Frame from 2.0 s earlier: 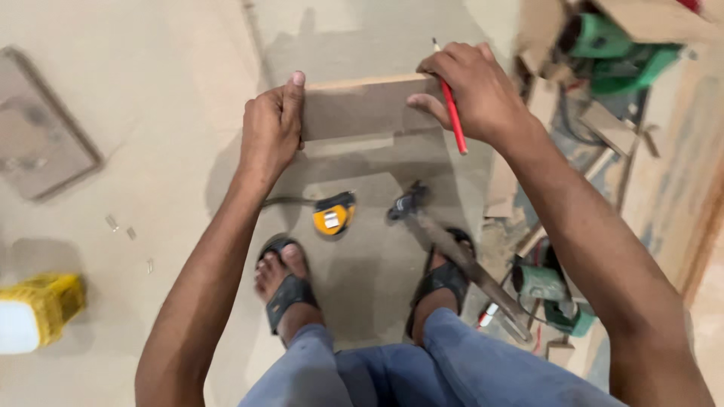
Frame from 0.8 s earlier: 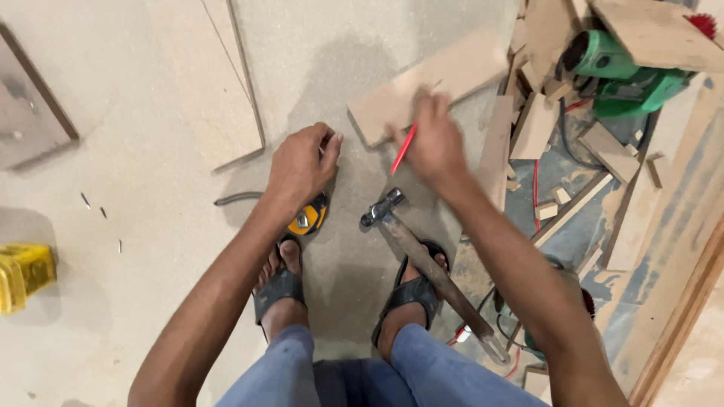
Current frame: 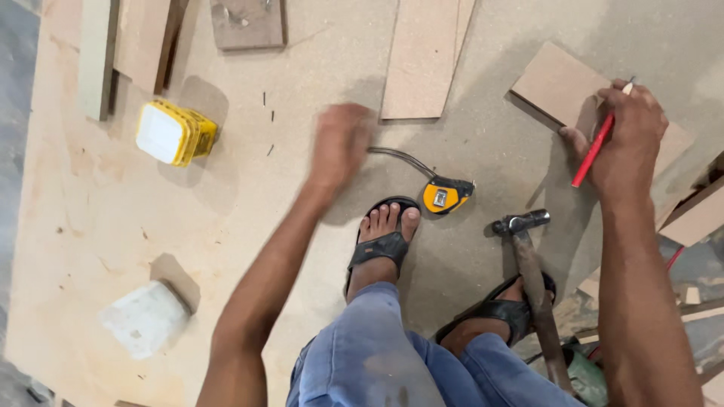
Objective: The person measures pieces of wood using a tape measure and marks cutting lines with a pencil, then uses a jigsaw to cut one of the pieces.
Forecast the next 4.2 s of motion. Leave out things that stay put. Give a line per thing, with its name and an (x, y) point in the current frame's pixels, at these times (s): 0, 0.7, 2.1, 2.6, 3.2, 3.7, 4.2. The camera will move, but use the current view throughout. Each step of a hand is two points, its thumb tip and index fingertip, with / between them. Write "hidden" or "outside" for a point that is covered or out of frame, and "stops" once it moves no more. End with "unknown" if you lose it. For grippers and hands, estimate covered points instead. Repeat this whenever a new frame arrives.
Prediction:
short rectangular MDF board: (600, 107) (573, 96) (573, 111) stops
red pencil: (601, 136) (570, 170) (589, 236) (614, 238) outside (674, 202) (651, 186)
yellow and black tape measure: (446, 194) (446, 194) (453, 178) (499, 165) (474, 95) (498, 116) (500, 117)
dark stained wooden board: (249, 18) outside (168, 145) (168, 145) (168, 145) hidden hidden
left hand: (365, 128)/(367, 116) (286, 6)/outside (471, 196)/(493, 154) (529, 170)/(537, 137) (501, 100)/(494, 92) (538, 122)/(536, 113) (541, 120)/(539, 111)
right hand: (569, 138)/(606, 105) (555, 145)/(575, 120) (584, 201)/(591, 183) (595, 199)/(603, 186) outside (658, 170)/(672, 162) (634, 161)/(644, 153)

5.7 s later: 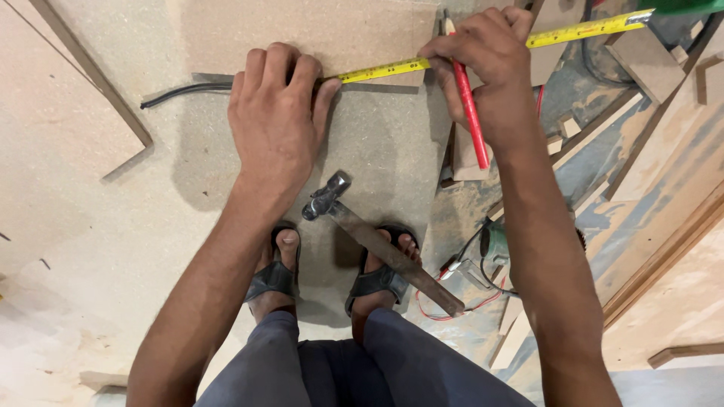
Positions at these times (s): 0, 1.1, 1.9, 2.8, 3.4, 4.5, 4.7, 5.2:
red pencil: (466, 93) (459, 94) (455, 100) (449, 103) stops
left hand: (335, 83)/(313, 69) (333, 84)/(310, 69) (332, 81)/(309, 65) (331, 82)/(308, 67) (334, 82)/(306, 59) (336, 80)/(311, 60) (336, 80)/(312, 61) (334, 80)/(313, 54)
right hand: (437, 64)/(431, 58) (430, 71)/(427, 60) (425, 75)/(426, 64) (424, 77)/(424, 67) (421, 75)/(426, 67) (427, 77)/(427, 68) stops

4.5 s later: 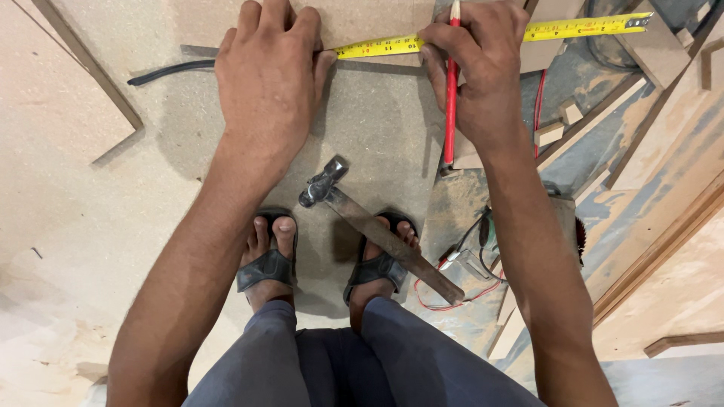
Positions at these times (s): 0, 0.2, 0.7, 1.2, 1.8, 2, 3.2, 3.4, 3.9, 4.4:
red pencil: (452, 81) (453, 81) (451, 81) (466, 103) (492, 97) (497, 97) (460, 105) stops
right hand: (428, 52)/(429, 42) (430, 54)/(428, 41) (431, 56)/(429, 41) (434, 65)/(435, 43) (449, 64)/(454, 52) (449, 66)/(456, 52) (408, 73)/(418, 65) stops

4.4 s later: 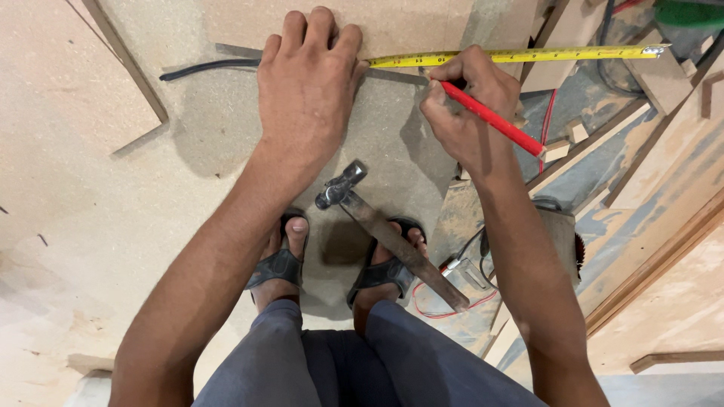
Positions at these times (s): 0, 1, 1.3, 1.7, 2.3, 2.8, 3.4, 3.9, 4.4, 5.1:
red pencil: (483, 112) (488, 84) (493, 84) (487, 64) (484, 64) (478, 64) (475, 64) (477, 67) (503, 71) (510, 84)
yellow and black tape measure: (333, 64) (327, 58) (308, 39) (280, 8) (278, 13) (279, 15) (279, 12) (281, 14) stops
left hand: (364, 69)/(348, 33) (358, 63)/(344, 31) (343, 50)/(323, 20) (317, 24)/(299, 6) (319, 27)/(298, 17) (321, 30)/(299, 22) (322, 26)/(298, 22) (322, 29)/(301, 21) stops
right hand: (434, 81)/(443, 77) (465, 50)/(467, 38) (458, 36)/(466, 30) (454, 20)/(461, 8) (449, 23)/(457, 5) (445, 21)/(455, 6) (443, 22)/(455, 10) (445, 26)/(455, 11) (482, 35)/outside (463, 39)/(472, 29)

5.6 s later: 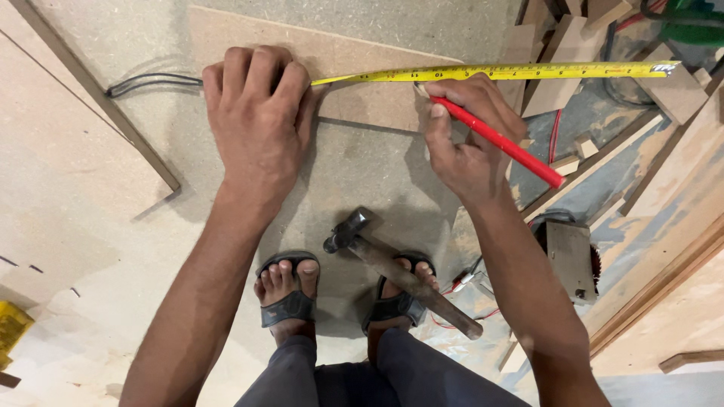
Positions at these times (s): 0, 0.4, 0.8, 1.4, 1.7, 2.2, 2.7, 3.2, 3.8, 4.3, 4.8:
short rectangular MDF board: (325, 74) (325, 74) (325, 74) (325, 74) (325, 74) (325, 74) (325, 74) (325, 74) (325, 74) (325, 74) (420, 41)
red pencil: (491, 135) (480, 131) (482, 134) (484, 129) (485, 130) (485, 129) (484, 128) (522, 199) (325, 260) (358, 272) (358, 272)
yellow and black tape measure: (279, 84) (276, 87) (277, 88) (276, 86) (275, 85) (275, 85) (275, 82) (276, 84) (227, 295) (228, 357) hidden
long MDF offcut plank: (506, 109) (506, 109) (506, 109) (506, 109) (506, 109) (506, 109) (506, 109) (506, 109) (506, 109) (493, 110) (603, 117)
left hand: (319, 92)/(298, 84) (319, 95)/(297, 84) (320, 93)/(299, 82) (321, 91)/(299, 82) (320, 90)/(298, 81) (320, 89)/(297, 79) (319, 87)/(298, 76) (315, 88)/(297, 77) (243, 251)/(178, 230) (220, 222)/(223, 167) (443, 107)/(466, 17)
right hand: (433, 99)/(432, 85) (429, 99)/(427, 88) (426, 100)/(428, 88) (427, 101)/(428, 91) (429, 100)/(429, 91) (429, 99)/(429, 90) (430, 94)/(431, 84) (456, 156)/(449, 148) (343, 218)/(319, 190) (465, 162)/(521, 137) (631, 204)/(563, 158)

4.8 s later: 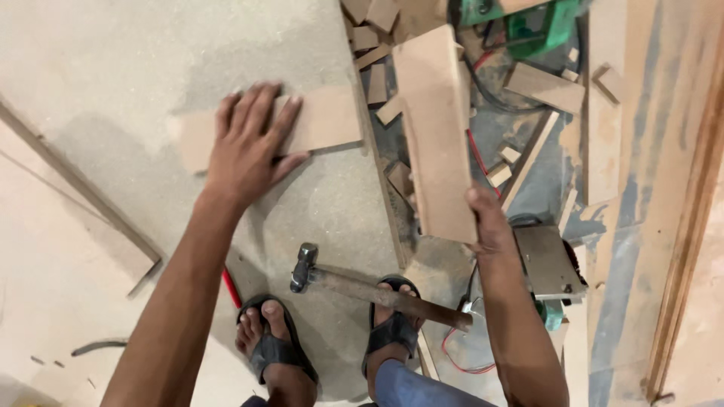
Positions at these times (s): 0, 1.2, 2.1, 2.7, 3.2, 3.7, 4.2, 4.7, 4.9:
short rectangular MDF board: (269, 128) (296, 91) (300, 104) stops
long MDF offcut plank: (437, 136) (322, 101) (330, 113) (330, 119) stops
left hand: (310, 164)/(296, 105) (322, 122)/(296, 64) (334, 145)/(306, 91) (331, 145)/(306, 94) stops
right hand: (470, 194)/(429, 175) (372, 169)/(383, 138) (376, 180)/(381, 148) (374, 179)/(378, 147) (373, 182)/(377, 150) (375, 177)/(379, 141) stops

